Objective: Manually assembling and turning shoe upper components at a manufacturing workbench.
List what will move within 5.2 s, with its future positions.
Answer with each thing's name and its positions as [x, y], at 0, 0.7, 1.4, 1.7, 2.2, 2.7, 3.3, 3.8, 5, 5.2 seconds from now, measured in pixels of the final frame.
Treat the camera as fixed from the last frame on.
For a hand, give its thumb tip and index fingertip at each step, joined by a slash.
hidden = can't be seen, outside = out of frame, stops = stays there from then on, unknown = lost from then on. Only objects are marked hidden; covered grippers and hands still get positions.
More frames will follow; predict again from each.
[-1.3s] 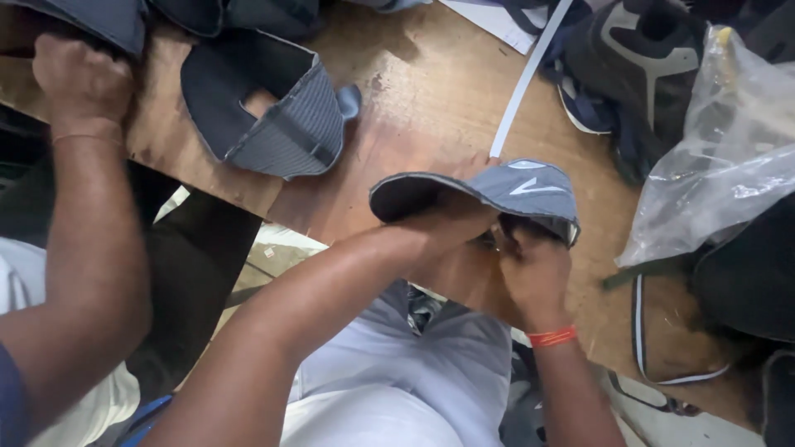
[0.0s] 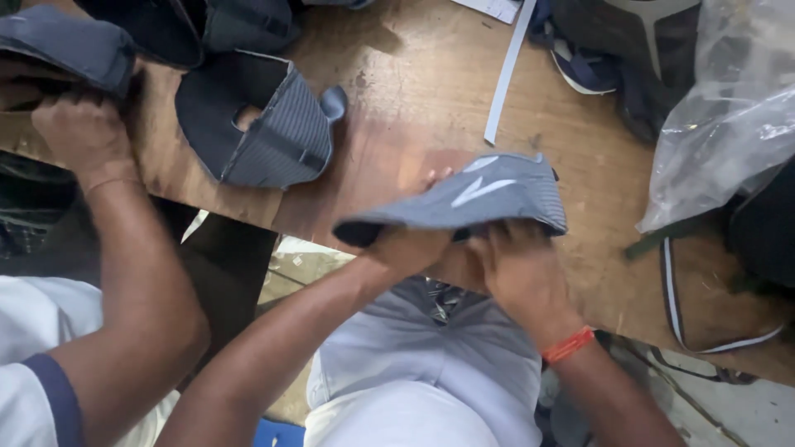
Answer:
gray shoe upper with white logo and black lining: [470, 201] [422, 220] [525, 179] [533, 171] [532, 190] [539, 186] [549, 199] [542, 213] [556, 218] [536, 224]
left hand: [448, 220]/[463, 184] [475, 280]/[495, 241] [447, 178]/[465, 153] [465, 189]/[468, 168] [464, 195]/[475, 184] [478, 209]/[487, 194] [481, 232]/[507, 205] [472, 242]/[491, 214] [491, 316]/[514, 247] [483, 314]/[486, 266]
right hand: [467, 256]/[487, 231] [462, 199]/[457, 162] [461, 199]/[474, 160] [499, 160]/[507, 149] [489, 198]/[513, 159] [505, 178]/[511, 150] [522, 198]/[521, 168] [517, 229]/[522, 208] [532, 225]/[529, 205] [488, 243]/[474, 222]

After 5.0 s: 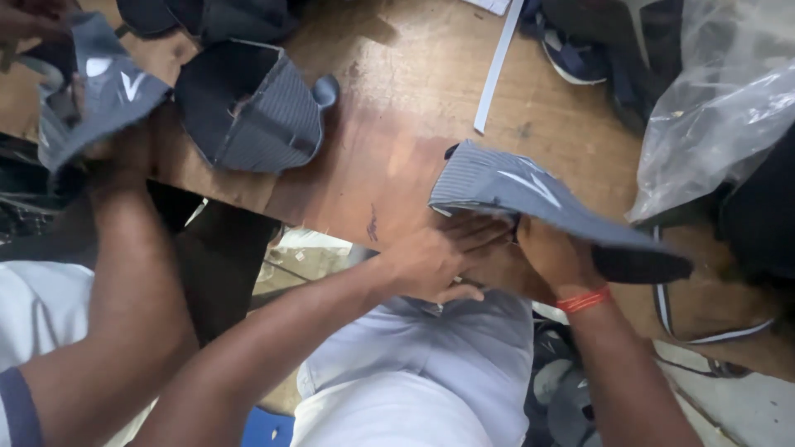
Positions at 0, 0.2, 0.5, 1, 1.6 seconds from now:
gray shoe upper with white logo and black lining: [547, 205] [528, 212] [539, 207] [536, 201] [526, 212]
left hand: [484, 300]/[506, 233] [476, 299]/[479, 254] [491, 293]/[493, 248] [487, 285]/[494, 256] [453, 170]/[474, 136]
right hand: [524, 214]/[521, 194] [482, 232]/[468, 211] [494, 229]/[487, 210] [493, 220]/[480, 196] [429, 283]/[422, 264]

